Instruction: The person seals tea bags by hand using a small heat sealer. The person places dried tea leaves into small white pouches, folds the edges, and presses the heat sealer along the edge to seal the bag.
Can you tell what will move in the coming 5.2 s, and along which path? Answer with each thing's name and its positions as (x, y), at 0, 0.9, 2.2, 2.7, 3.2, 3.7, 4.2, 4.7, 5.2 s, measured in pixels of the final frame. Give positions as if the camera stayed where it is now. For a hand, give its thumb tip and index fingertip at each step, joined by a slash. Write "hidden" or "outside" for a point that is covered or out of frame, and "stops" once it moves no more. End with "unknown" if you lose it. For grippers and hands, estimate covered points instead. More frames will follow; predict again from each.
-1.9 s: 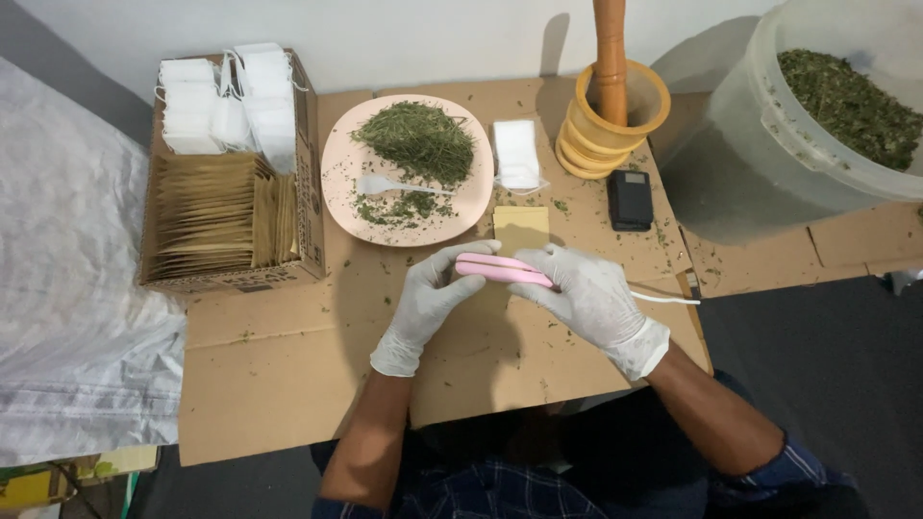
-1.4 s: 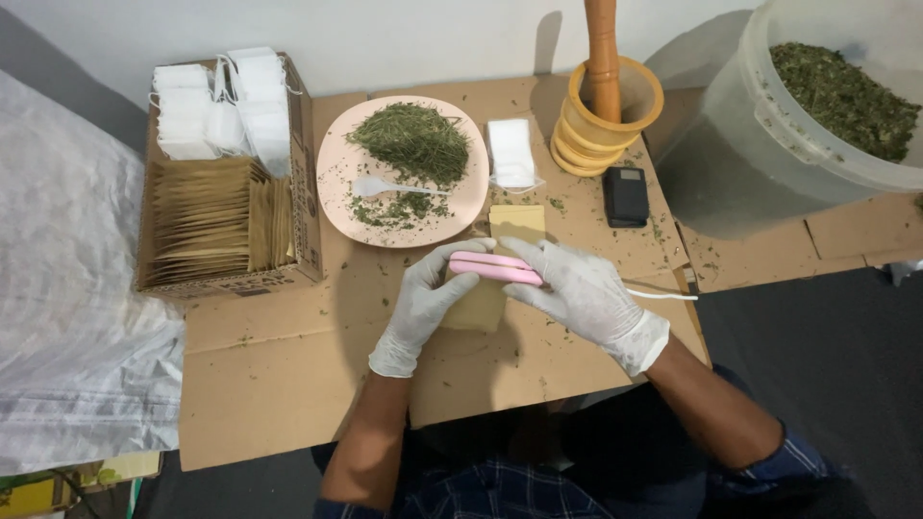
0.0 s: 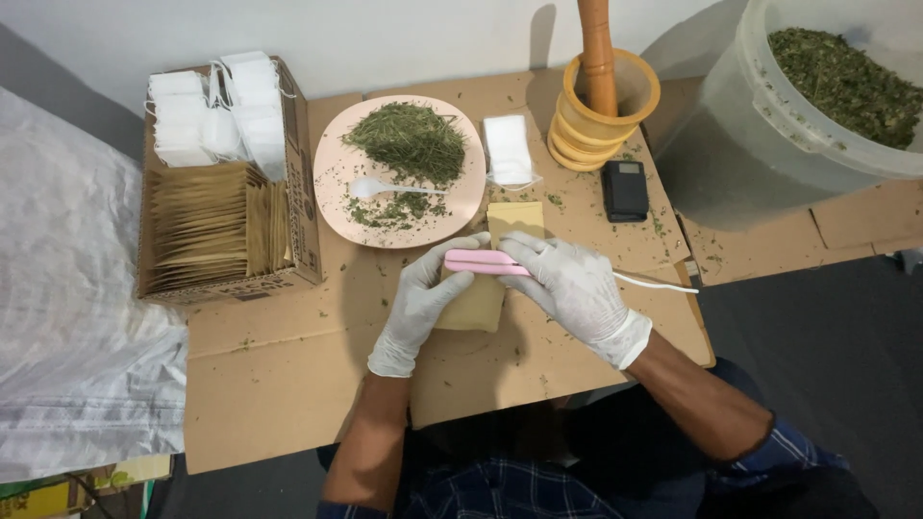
pink heat sealer: (496, 264) (495, 263) (502, 268) (509, 270) (509, 270) (515, 265) (526, 260) (539, 251) (587, 222)
brown paper pouch: (472, 300) (469, 299) (472, 301) (475, 304) (476, 304) (473, 293) (482, 288) (483, 281) (470, 263)
left hand: (479, 273)/(481, 243) (480, 273)/(482, 242) (486, 273)/(488, 247) (490, 276)/(490, 249) (489, 277)/(490, 249) (428, 235)/(470, 236) (467, 268)/(478, 261) (463, 260)/(475, 257) (445, 248)/(456, 238)
right hand: (505, 276)/(499, 247) (505, 275)/(496, 245) (506, 284)/(497, 256) (507, 291)/(500, 267) (505, 294)/(500, 268) (511, 285)/(504, 263) (520, 280)/(514, 259) (534, 276)/(534, 249) (570, 246)/(590, 210)

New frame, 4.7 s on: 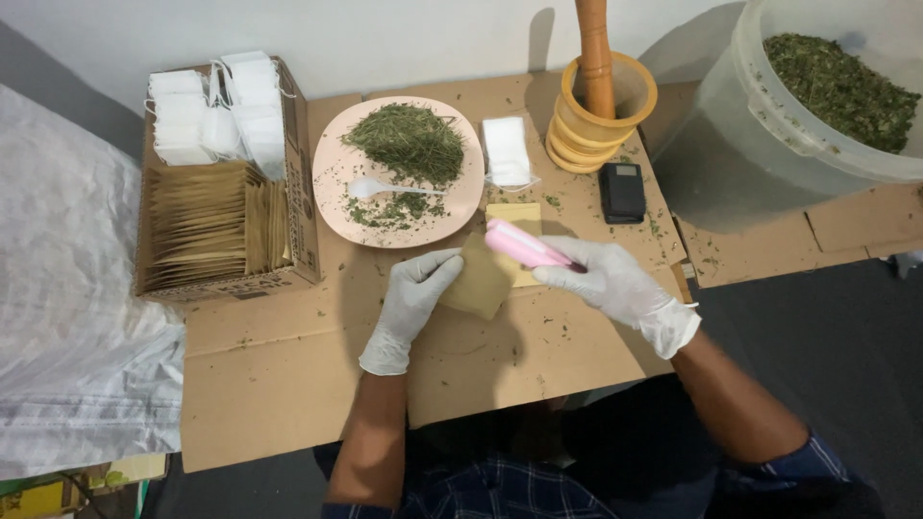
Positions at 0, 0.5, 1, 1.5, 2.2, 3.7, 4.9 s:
pink heat sealer: (535, 251) (583, 223) (585, 230) (523, 260) (520, 256) (502, 271) (502, 272)
brown paper pouch: (480, 281) (467, 263) (464, 259) (484, 279) (484, 282) (476, 294) (476, 293)
left hand: (460, 260)/(472, 257) (442, 247)/(453, 238) (440, 246)/(450, 234) (463, 259)/(472, 253) (462, 260)/(472, 253) (482, 270)/(490, 248) (483, 272)/(490, 250)
right hand: (531, 276)/(530, 249) (567, 246)/(587, 211) (569, 256)/(583, 227) (520, 290)/(525, 249) (521, 278)/(518, 252) (503, 287)/(494, 263) (504, 291)/(497, 263)

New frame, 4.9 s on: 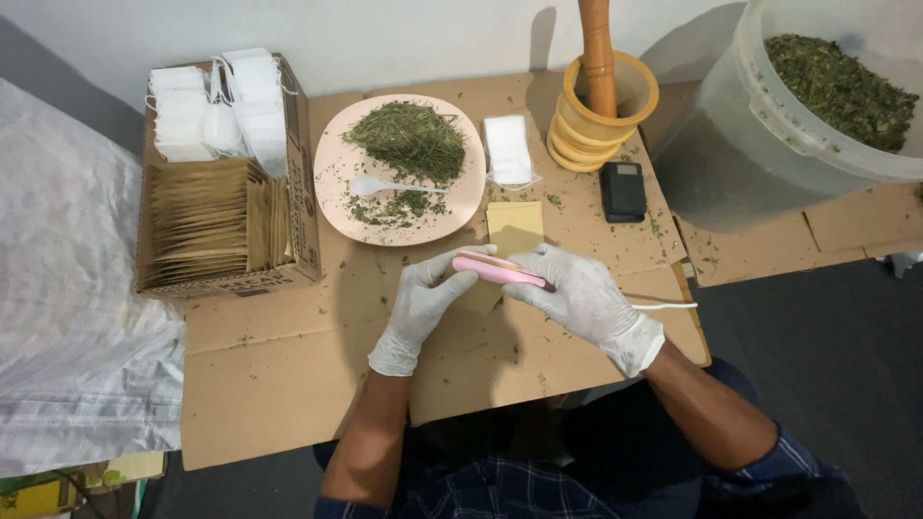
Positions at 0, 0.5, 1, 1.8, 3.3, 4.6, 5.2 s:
pink heat sealer: (505, 270) (519, 257) (580, 224) (586, 237) stops
brown paper pouch: (479, 291) (486, 280) (472, 259) (465, 251) (224, 194) (256, 198) hidden
left hand: (486, 270)/(492, 248) (468, 263)/(479, 250) (457, 251)/(467, 241) (446, 244)/(454, 231) (213, 187)/(204, 173) (251, 215)/(233, 174) (251, 217)/(239, 171)
right hand: (507, 289)/(500, 261) (521, 278)/(518, 251) (566, 245)/(578, 212) (580, 256)/(604, 219) (550, 261)/(552, 227) stops

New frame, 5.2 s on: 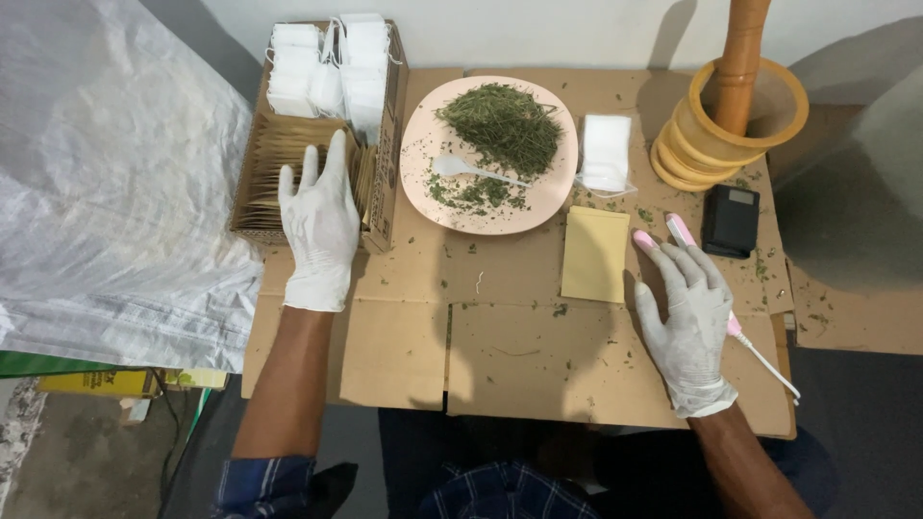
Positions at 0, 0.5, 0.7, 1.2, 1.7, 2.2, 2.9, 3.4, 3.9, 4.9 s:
left hand: (341, 180)/(339, 133) (342, 182)/(341, 138) (357, 177)/(333, 138) (395, 189)/(340, 149) (401, 197)/(345, 152) (323, 238)/(339, 221) (455, 295)/(460, 284) (449, 290)/(457, 281) (449, 288)/(461, 279) (293, 131)/(300, 116)
right hand: (635, 283)/(647, 246) (635, 285)/(646, 249) (635, 283)/(645, 246) (635, 284)/(646, 247) (632, 282)/(643, 246) (646, 281)/(640, 246) (642, 282)/(638, 249) (636, 284)/(642, 248) (608, 305)/(614, 266) (596, 315)/(592, 273)

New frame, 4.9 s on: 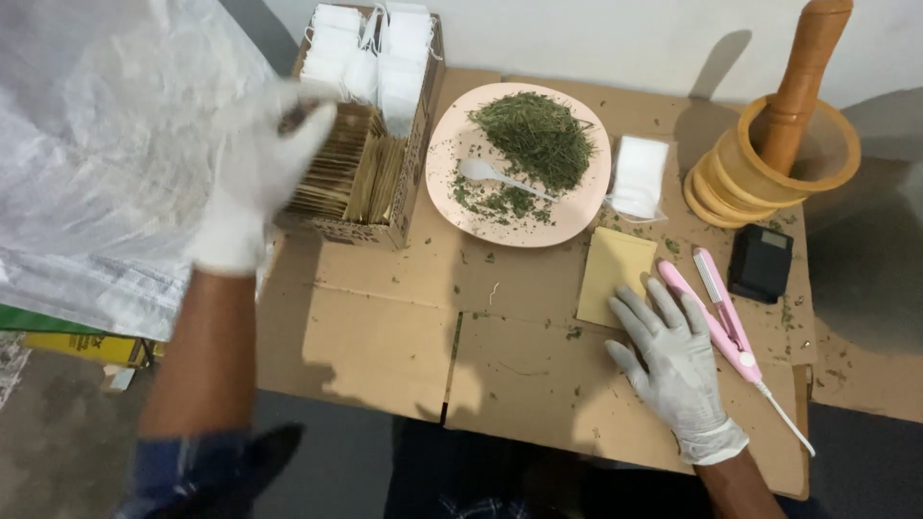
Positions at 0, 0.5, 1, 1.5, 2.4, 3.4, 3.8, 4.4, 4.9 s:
pink heat sealer: (718, 320) (718, 320) (718, 320) (718, 320) (718, 320) (718, 320) (718, 320) (721, 308) (723, 300)
white tea bag: hidden hidden hidden (372, 54) (590, 259) (647, 277) (650, 276) (591, 242) (599, 282)
left hand: (328, 111)/(336, 97) (405, 98)/(397, 75) (397, 87)/(383, 84) (376, 42)/(381, 32) (599, 238)/(613, 219) (626, 282)/(633, 238) (634, 308)/(630, 264) (572, 252)/(575, 240) (589, 273)/(588, 267)
right hand: (612, 341)/(613, 297) (615, 340)/(613, 297) (614, 340)/(614, 295) (616, 339)/(617, 296) (556, 302)/(619, 237) (639, 281)/(628, 262) (678, 271)/(664, 264) (695, 335)/(731, 305) (685, 305)/(688, 268)

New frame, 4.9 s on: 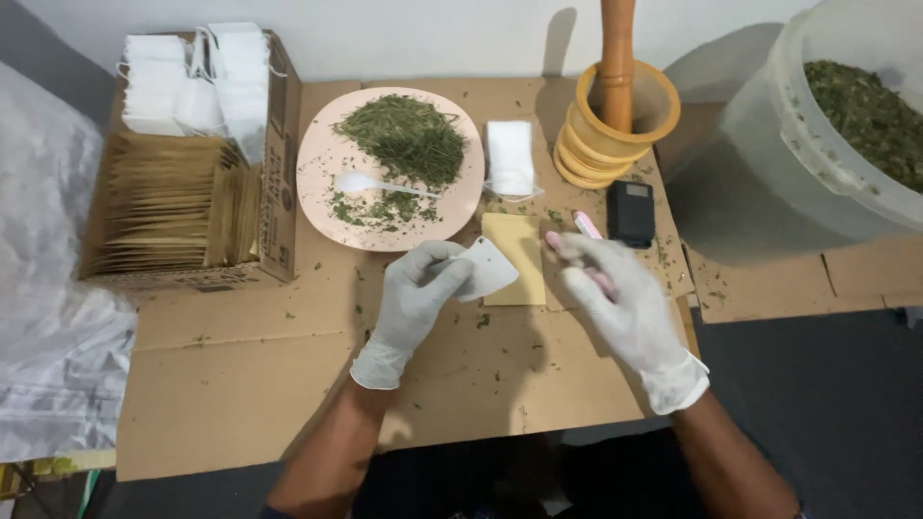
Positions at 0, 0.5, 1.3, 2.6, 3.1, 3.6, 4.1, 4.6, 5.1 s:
pink heat sealer: (591, 259) (612, 269) (612, 269) (612, 269) (612, 269) (612, 269) (602, 268) (619, 255) (559, 296)
white tea bag: (485, 270) (501, 286) (503, 284) (511, 279) (506, 278) (510, 281) (495, 271) (493, 272) (511, 276)
left hand: (472, 263)/(471, 258) (487, 278)/(493, 275) (494, 278)/(502, 273) (501, 288)/(503, 258) (489, 283)/(489, 263) (498, 284)/(498, 273) (484, 272)/(481, 264) (482, 271)/(479, 260) (502, 283)/(504, 273)
right hand: (559, 273)/(554, 237) (511, 296)/(512, 291) (516, 295)/(514, 271) (522, 291)/(524, 267) (524, 273)/(517, 267) (525, 278)/(526, 259) (590, 310)/(621, 275) (614, 286)/(636, 259) (556, 322)/(558, 269)

